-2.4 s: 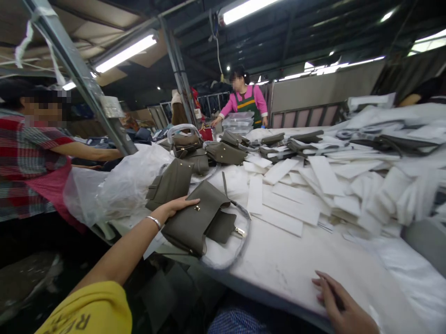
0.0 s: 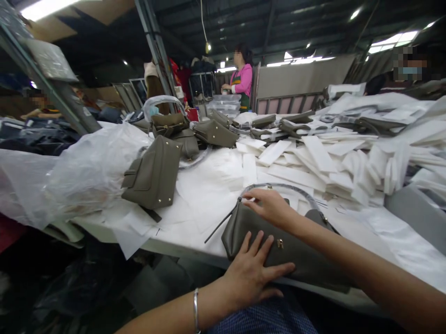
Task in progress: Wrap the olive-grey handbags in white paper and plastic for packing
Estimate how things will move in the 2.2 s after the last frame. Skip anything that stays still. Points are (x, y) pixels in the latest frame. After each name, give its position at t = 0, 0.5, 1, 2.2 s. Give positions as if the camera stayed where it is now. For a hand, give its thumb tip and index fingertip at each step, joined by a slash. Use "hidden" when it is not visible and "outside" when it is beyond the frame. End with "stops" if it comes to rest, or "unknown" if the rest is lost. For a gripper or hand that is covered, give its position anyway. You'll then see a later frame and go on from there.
olive-grey handbag: (286, 246) (276, 245) (275, 227) (286, 235)
thin white paper sheet: (222, 186) (212, 187) (263, 218) (291, 227)
left hand: (284, 297)/(295, 264) (280, 287)/(292, 262) (275, 283)/(292, 261) (290, 252)/(295, 231)
right hand: (245, 203)/(242, 199) (223, 176)/(223, 173) (310, 246)/(282, 233) (294, 288)/(272, 253)

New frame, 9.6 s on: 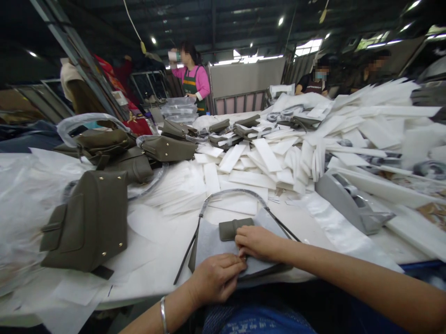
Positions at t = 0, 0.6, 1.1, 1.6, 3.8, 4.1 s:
flat white foam strip: hidden (269, 154) (230, 246) (235, 253) (236, 252) (238, 249)
left hand: (235, 279)/(251, 270) (235, 278)/(249, 268) (233, 280)/(247, 269) (238, 291)/(252, 276) (239, 269)/(251, 251) (236, 269)/(249, 246)
right hand: (239, 254)/(242, 251) (267, 164)/(274, 153) (264, 256)/(243, 247) (273, 262)/(247, 254) unknown

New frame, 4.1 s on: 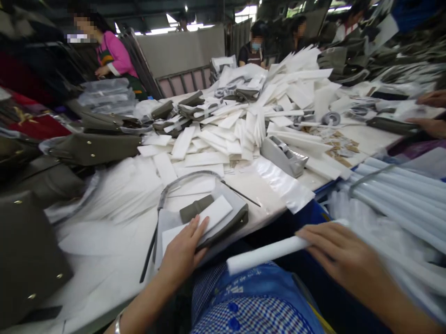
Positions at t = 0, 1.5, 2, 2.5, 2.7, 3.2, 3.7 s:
olive-grey handbag: (201, 221) (201, 215) (204, 216) (207, 217) (198, 221) (188, 218) (189, 218)
thin white paper sheet: (199, 221) (199, 221) (199, 221) (204, 218) (196, 222) (177, 219) (176, 220)
flat white foam strip: (197, 225) (206, 220) (206, 222) (207, 224) (193, 228) (173, 227) (173, 228)
left hand: (199, 243)/(206, 219) (221, 227)/(221, 214) unknown

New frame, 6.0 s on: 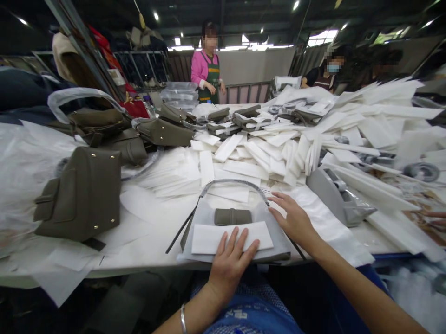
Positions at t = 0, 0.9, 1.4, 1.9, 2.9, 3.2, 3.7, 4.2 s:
olive-grey handbag: (234, 230) (233, 229) (230, 220) stops
thin white paper sheet: (234, 234) (232, 230) (228, 223) stops
flat white foam strip: (232, 238) (229, 237) (224, 225) stops
piece of clear tape: hidden (255, 197) (265, 215) (254, 231) stops
left hand: (248, 255)/(258, 243) (241, 252)/(254, 241) (236, 240)/(248, 230) (236, 238)/(245, 227) (248, 244)/(253, 228) (249, 243)/(254, 228) stops
right hand: (268, 208)/(265, 200) (258, 184)/(261, 184) (266, 213)/(260, 211) (266, 256)/(255, 253) (269, 265)/(259, 260) (247, 212)/(242, 204) (255, 217)/(249, 214) (270, 270)/(258, 263)

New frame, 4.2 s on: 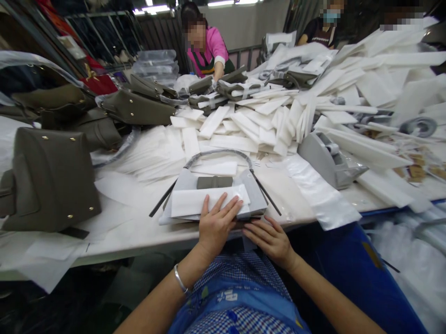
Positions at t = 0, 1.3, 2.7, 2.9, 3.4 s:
right hand: (258, 237)/(246, 232) (243, 196)/(241, 199) (356, 140)/(344, 155) (393, 140)/(371, 153) (366, 180)/(363, 187)

